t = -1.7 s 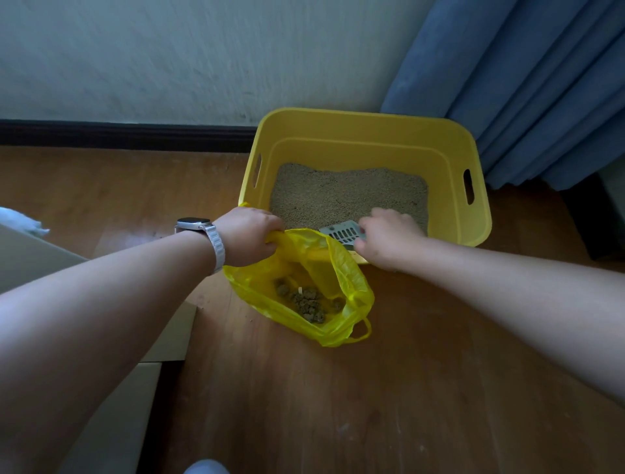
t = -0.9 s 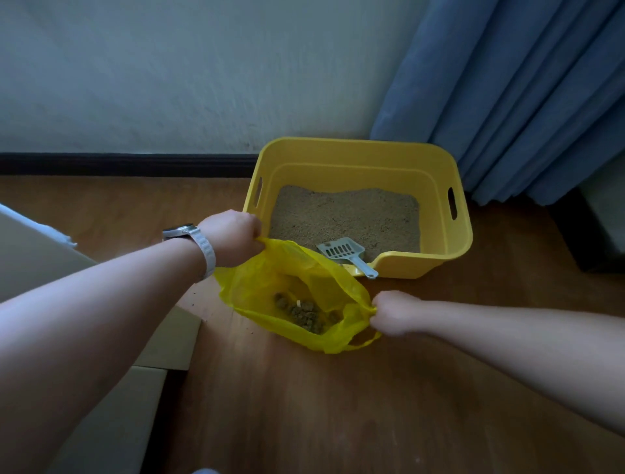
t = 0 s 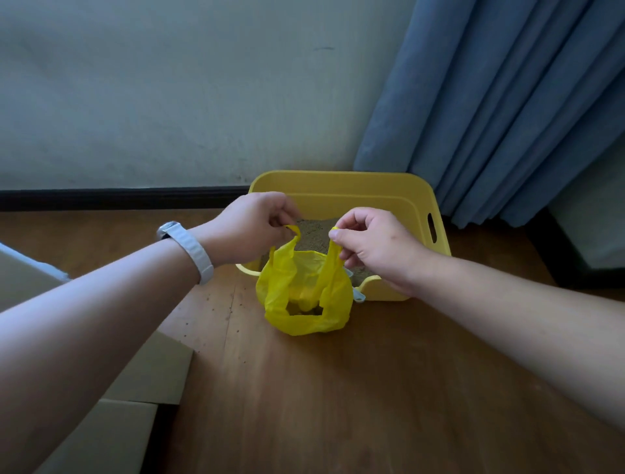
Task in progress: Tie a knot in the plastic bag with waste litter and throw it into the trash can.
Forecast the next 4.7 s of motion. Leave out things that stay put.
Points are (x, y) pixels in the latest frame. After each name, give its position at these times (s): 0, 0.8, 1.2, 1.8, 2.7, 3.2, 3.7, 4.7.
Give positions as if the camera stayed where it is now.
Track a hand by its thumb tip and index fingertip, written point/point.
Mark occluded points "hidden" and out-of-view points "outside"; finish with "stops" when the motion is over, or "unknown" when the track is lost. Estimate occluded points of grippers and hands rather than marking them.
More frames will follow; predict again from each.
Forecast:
yellow plastic bag: (305, 288) (321, 301) (321, 314) (328, 295) (323, 299) (331, 300) (324, 288) (326, 284)
left hand: (289, 233)/(298, 221) (329, 239)/(328, 243) (322, 248)/(333, 258) (317, 263)/(335, 250) (323, 254)/(319, 249) (325, 256)/(312, 253) (321, 248)/(311, 243) (287, 233)/(290, 239)
right hand: (330, 232)/(335, 237) (328, 229)/(325, 233) (324, 257)/(315, 255) (339, 219)/(334, 213) (325, 262)/(319, 252) (332, 258)/(320, 266) (325, 250)/(323, 243) (348, 231)/(351, 235)

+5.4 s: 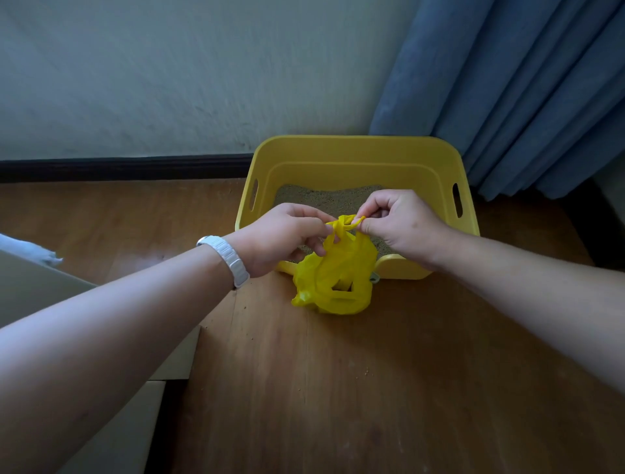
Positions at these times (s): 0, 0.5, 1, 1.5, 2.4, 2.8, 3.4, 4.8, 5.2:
yellow plastic bag: (337, 271) (329, 267) (320, 277) (324, 275) (341, 257) (371, 187) hidden hidden hidden
left hand: (327, 233)/(339, 230) (309, 216)/(310, 224) (242, 252)/(240, 262) (259, 209)/(263, 221) (347, 178)/(342, 189) (399, 87)/(399, 101) unknown
right hand: (352, 224)/(355, 224) (355, 218)/(356, 225) (398, 237)/(421, 240) (407, 205)/(424, 213) (364, 201)/(364, 173) (361, 238)/(372, 185) unknown

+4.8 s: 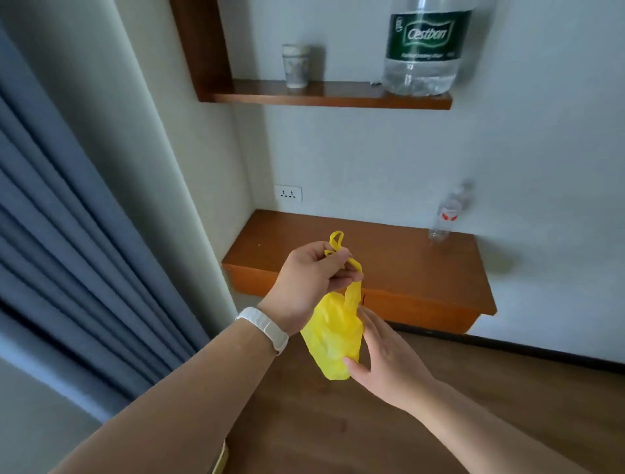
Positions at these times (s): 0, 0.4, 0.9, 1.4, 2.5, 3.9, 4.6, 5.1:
yellow plastic bag: (334, 330) (504, 331) outside outside outside outside outside outside
left hand: (345, 250)/(352, 261) outside outside outside outside outside outside outside
right hand: (340, 359)/(350, 303) (557, 365)/(585, 313) outside outside outside outside outside outside

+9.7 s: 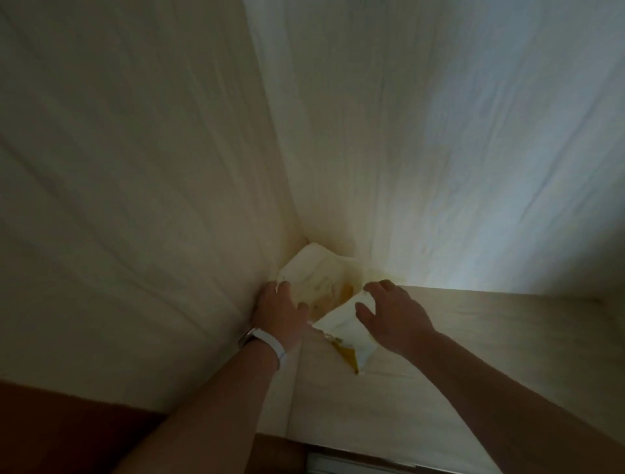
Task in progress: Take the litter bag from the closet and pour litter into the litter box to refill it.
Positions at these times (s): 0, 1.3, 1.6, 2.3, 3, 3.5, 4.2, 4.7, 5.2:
white and yellow litter bag: (330, 301) (352, 310) (371, 320) (383, 437) outside outside outside outside outside
left hand: (303, 301)/(286, 284) (308, 300)/(305, 308) (342, 295)/(339, 310) (361, 406)/(354, 434) outside outside outside outside unknown
right hand: (356, 301)/(364, 284) (405, 308)/(415, 316) (425, 321)/(441, 332) (434, 435)/(446, 449) outside outside outside outside outside

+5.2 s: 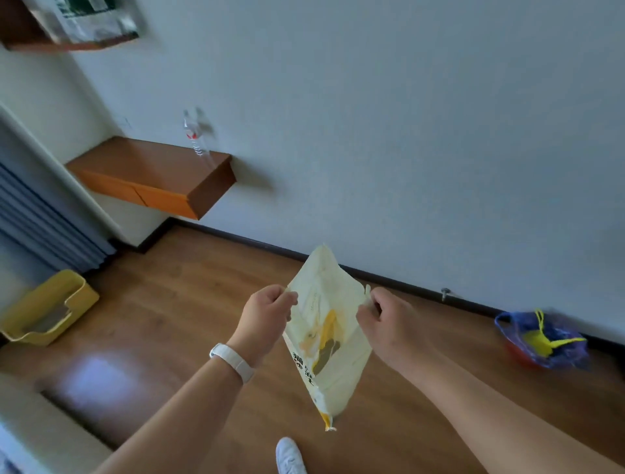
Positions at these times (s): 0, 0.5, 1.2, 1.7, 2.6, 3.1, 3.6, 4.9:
white and yellow litter bag: (326, 337) (187, 261) (130, 213) (77, 198) outside outside outside outside
left hand: (292, 294)/(294, 310) (165, 238)/(169, 250) (106, 205)/(114, 211) (57, 200)/(66, 205) outside outside outside outside
right hand: (364, 305)/(379, 318) (214, 243)/(222, 250) (144, 196)/(155, 199) (80, 186)/(92, 191) outside outside outside outside

